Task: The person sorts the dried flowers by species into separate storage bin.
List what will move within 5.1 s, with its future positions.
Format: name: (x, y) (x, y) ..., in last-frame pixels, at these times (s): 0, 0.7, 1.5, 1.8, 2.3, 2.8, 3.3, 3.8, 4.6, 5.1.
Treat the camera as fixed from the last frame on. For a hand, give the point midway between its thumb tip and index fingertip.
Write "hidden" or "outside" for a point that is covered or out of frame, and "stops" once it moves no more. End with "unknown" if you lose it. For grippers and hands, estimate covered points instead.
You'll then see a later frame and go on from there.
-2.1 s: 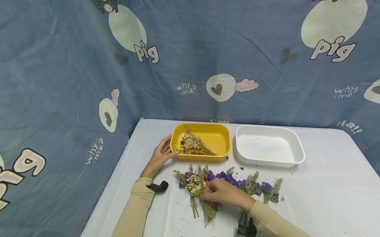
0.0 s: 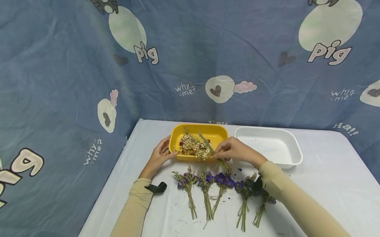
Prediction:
cream dried flower bunch: (210, 153) (211, 135) (204, 136) (200, 141) (196, 143) stops
left hand: (169, 143) (169, 144) (169, 143) (169, 143) (169, 143) (168, 144) (163, 142) (158, 152) (178, 190) (190, 197)
right hand: (209, 156) (209, 138) (202, 139) (200, 143) (201, 145) (197, 143) (205, 133) (243, 127) (290, 145) (287, 150)

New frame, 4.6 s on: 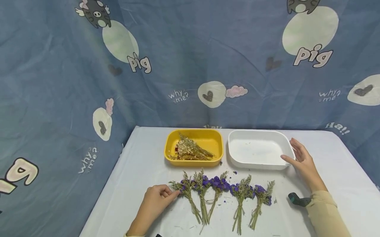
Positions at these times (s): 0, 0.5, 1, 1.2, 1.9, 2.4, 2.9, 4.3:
purple dried flower bunch: (188, 192) (187, 192) (188, 192) (185, 192) (182, 192) (179, 190) (182, 188) (210, 161)
left hand: (173, 194) (185, 201) (183, 202) (181, 200) (177, 196) (174, 193) (177, 192) (205, 167)

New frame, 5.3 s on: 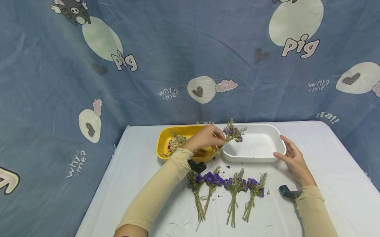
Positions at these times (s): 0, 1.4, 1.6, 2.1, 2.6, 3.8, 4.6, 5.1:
purple dried flower bunch: (229, 138) (241, 141) (242, 141) stops
left hand: (220, 143) (232, 143) (230, 143) (230, 143) (233, 142) (196, 159) (185, 189) (191, 194)

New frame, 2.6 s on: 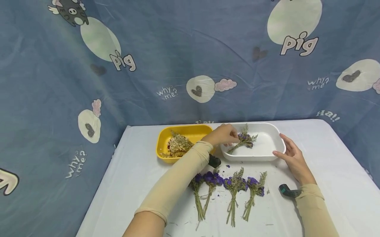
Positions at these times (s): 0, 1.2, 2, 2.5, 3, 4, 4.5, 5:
left hand: (232, 141) (195, 159) (185, 189) (190, 193) (191, 193) (189, 193) (188, 191) (188, 190)

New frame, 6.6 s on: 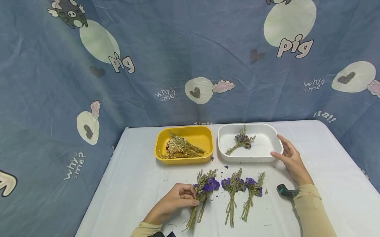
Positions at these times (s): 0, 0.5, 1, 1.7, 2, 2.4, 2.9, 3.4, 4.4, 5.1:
purple dried flower bunch: (199, 195) (202, 183) (205, 165) (219, 150) (227, 144) (234, 141) (243, 143) (245, 148) (248, 147) (248, 147)
left hand: (192, 201) (194, 188) (196, 169) (209, 154) (215, 148) (223, 144) (234, 143) (235, 148) stops

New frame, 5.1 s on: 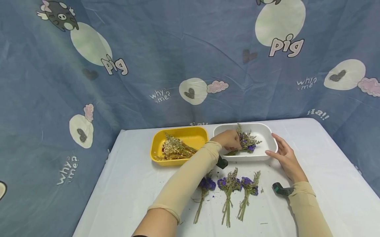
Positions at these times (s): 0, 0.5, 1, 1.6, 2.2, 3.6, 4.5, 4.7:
left hand: (233, 148) (227, 143) (217, 148) (200, 164) (194, 184) (197, 198) (197, 196) (197, 194)

